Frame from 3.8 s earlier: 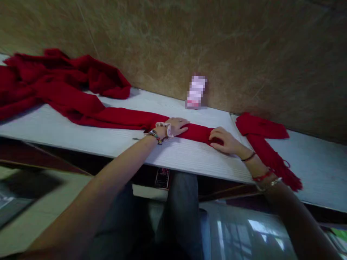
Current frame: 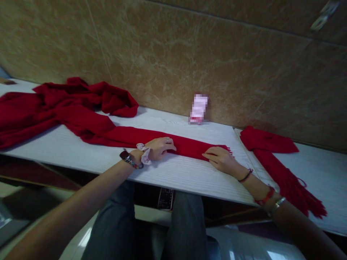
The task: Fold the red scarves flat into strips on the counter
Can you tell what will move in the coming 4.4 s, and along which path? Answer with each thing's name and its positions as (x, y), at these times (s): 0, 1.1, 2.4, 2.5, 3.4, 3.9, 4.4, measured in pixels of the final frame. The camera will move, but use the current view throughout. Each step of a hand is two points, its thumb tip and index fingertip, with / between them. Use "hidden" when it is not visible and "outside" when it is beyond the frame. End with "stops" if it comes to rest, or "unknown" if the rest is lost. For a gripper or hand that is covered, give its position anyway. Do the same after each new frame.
left hand: (165, 150)/(175, 152) (172, 145)/(178, 138) (169, 150)/(177, 143) (169, 150)/(178, 143) (169, 147)/(174, 141) (165, 144)/(170, 144) (157, 141)/(165, 143)
right hand: (208, 158)/(202, 156) (193, 153)/(190, 142) (191, 157)/(183, 148) (191, 155)/(185, 145) (192, 151)/(186, 143) (195, 150)/(190, 147) (197, 146)/(193, 145)

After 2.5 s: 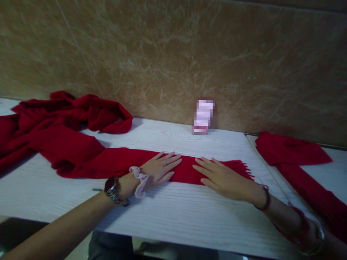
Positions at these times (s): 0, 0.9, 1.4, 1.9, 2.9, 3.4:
long red fringed scarf: (123, 161) (127, 155) (126, 154) (126, 154) (121, 156) (124, 155)
left hand: (172, 173)/(182, 162) (172, 169)/(178, 159) (167, 166)/(173, 165) (156, 164)/(167, 164) (167, 166)/(174, 153) (165, 166)/(171, 156)
right hand: (201, 181)/(191, 166) (202, 173)/(193, 162) (205, 171)/(197, 166) (207, 167)/(201, 163) (178, 166)/(176, 151) (241, 161)/(237, 152)

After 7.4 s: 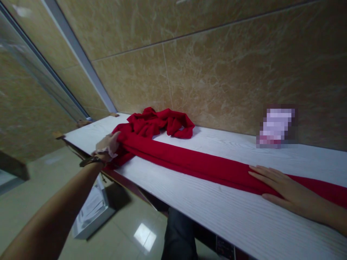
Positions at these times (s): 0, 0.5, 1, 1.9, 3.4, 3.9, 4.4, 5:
long red fringed scarf: (187, 160) (182, 161) (183, 162) (184, 164) (183, 164) (184, 165) (184, 165) (177, 162)
right hand: (261, 197)/(248, 174) (210, 178)/(203, 168) (212, 172)/(200, 168) (212, 184)/(200, 179) (210, 173)/(205, 175) (211, 182)/(204, 181) (211, 185)/(203, 180) (223, 187)/(213, 174)

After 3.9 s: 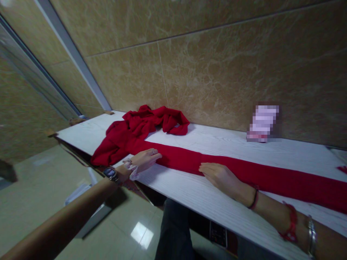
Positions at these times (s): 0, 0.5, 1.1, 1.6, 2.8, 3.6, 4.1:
long red fringed scarf: (179, 159) (179, 159) (172, 157) (170, 156) stops
left hand: (154, 158)/(158, 160) (154, 159)/(157, 162) (185, 162)/(189, 153) (198, 169)/(203, 165) (201, 169)/(204, 167) (202, 173)/(207, 163) (202, 172)/(208, 161)
right hand: (204, 173)/(197, 173) (204, 176)/(196, 172) (215, 178)/(206, 167) (222, 177)/(213, 172) (237, 170)/(229, 170) (231, 179)/(224, 165) (244, 195)/(234, 172)

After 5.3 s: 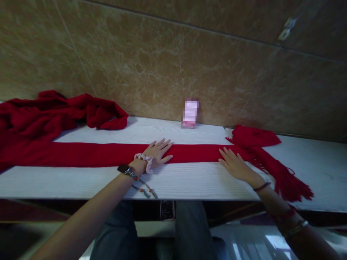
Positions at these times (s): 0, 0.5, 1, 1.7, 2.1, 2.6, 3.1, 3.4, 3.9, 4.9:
long red fringed scarf: (108, 155) (103, 149) (107, 151) (109, 151) (115, 150) stops
left hand: (172, 157)/(173, 144) (141, 153)/(147, 143) (169, 158)/(171, 151) (167, 155)/(169, 153) (167, 155)/(168, 153) (165, 154)/(169, 153) (165, 155)/(169, 153) (164, 154)/(167, 155) (167, 158)/(168, 156) (164, 158)/(164, 157)
right hand: (219, 161)/(219, 151) (193, 159)/(189, 149) (180, 157)/(178, 156) (189, 156)/(177, 156) (184, 154)/(179, 153) (185, 154)/(179, 153) (188, 153)/(182, 151) (189, 156)/(183, 155) (190, 158)/(183, 156) (191, 161)/(184, 159)

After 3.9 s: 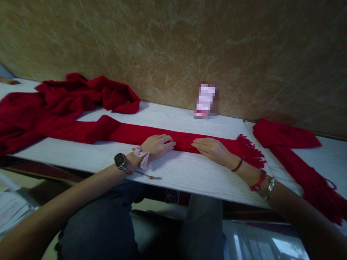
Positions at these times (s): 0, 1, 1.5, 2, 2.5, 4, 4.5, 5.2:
left hand: (173, 146)/(175, 144) (171, 146)/(171, 145) (172, 148)/(171, 148) (185, 146)/(189, 139) (186, 152)/(189, 140) (185, 161)/(193, 152) (185, 161)/(193, 150) (184, 157)/(185, 152)
right hand: (198, 149)/(190, 146) (199, 153)/(192, 150) (199, 154)/(192, 151) (198, 149)/(193, 138) (229, 154)/(227, 143) (225, 154)/(218, 152) (232, 149)/(224, 146) (250, 155)/(241, 151)

